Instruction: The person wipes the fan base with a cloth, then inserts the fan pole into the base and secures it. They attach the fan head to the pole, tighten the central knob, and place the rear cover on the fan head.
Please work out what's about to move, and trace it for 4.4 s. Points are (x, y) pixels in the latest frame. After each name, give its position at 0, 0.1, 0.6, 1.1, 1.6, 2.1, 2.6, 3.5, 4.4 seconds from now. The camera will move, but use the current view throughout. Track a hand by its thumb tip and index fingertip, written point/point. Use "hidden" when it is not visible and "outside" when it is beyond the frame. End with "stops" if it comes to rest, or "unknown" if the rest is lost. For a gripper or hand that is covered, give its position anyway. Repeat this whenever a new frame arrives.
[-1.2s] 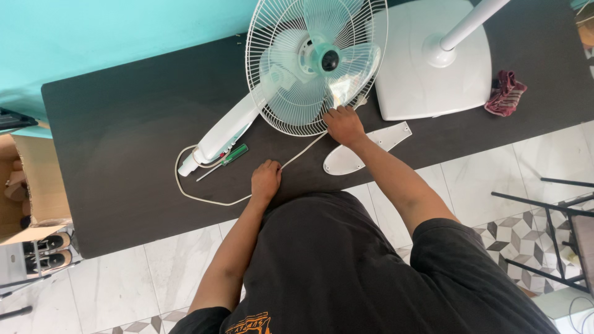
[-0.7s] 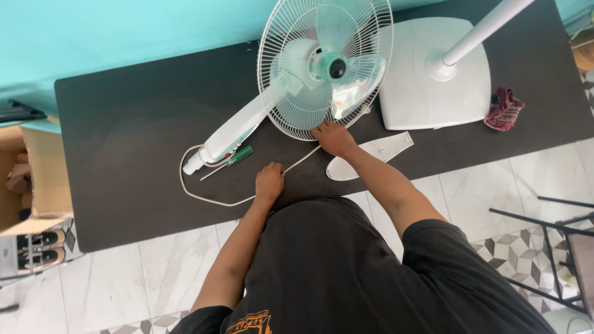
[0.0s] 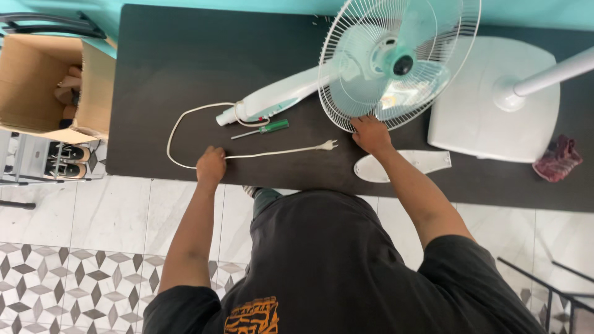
white fan head with grille and neck: (376, 61) (377, 58) (381, 63) (388, 64) (390, 62) (387, 62) (390, 60) (394, 66) (394, 68)
green-handled screwdriver: (265, 129) (265, 129) (265, 129) (265, 129) (279, 133) (247, 179) (245, 154) (205, 93) (203, 115)
white power cord with plug: (182, 166) (172, 154) (164, 144) (153, 101) (151, 107) stops
left hand: (223, 154)/(222, 155) (207, 153)/(208, 150) (238, 148)/(217, 139) (204, 117)/(198, 113) (267, 142)/(271, 137) (250, 167)/(248, 160) (250, 159)/(247, 148) (215, 100)/(199, 83) (230, 102)/(225, 106)
right hand: (356, 133)/(353, 123) (355, 135)/(354, 123) (356, 135)/(356, 126) (353, 136)/(358, 129) (347, 144)/(358, 127) (347, 143)/(357, 126) (346, 143)/(359, 126) (348, 149)/(361, 131) outside

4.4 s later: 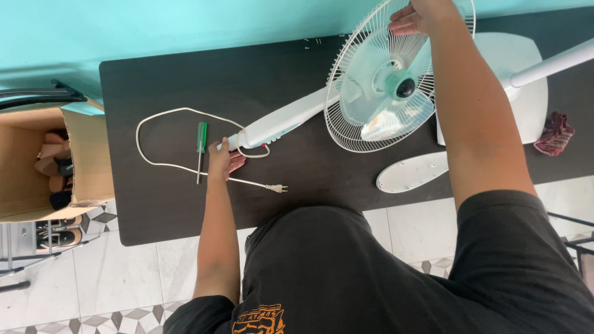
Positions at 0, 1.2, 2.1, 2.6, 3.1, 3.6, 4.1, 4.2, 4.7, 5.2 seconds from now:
white fan head with grille and neck: (381, 82) (391, 109) (395, 133) (388, 129) (384, 125) stops
white oblong cover plate: (418, 172) (418, 172) (418, 172) (418, 172) (418, 172) (418, 172) (418, 172) (418, 172) (418, 172) (400, 172)
left hand: (225, 140)/(219, 143) (190, 142)/(190, 137) (207, 141)/(209, 131) (211, 146)/(208, 134) (177, 180)/(176, 175) (244, 184)/(240, 178) (339, 212)/(343, 201) (350, 216)/(355, 203) (353, 186)/(350, 178) (360, 190)/(355, 179)
right hand: outside (488, 142)/(484, 114) (433, 186)/(430, 183) (428, 178)/(428, 171) (433, 173)/(458, 170) (341, 181)/(340, 171) (392, 194)/(397, 186) (414, 194)/(419, 187) (446, 174)/(462, 161) (431, 166)/(444, 151)

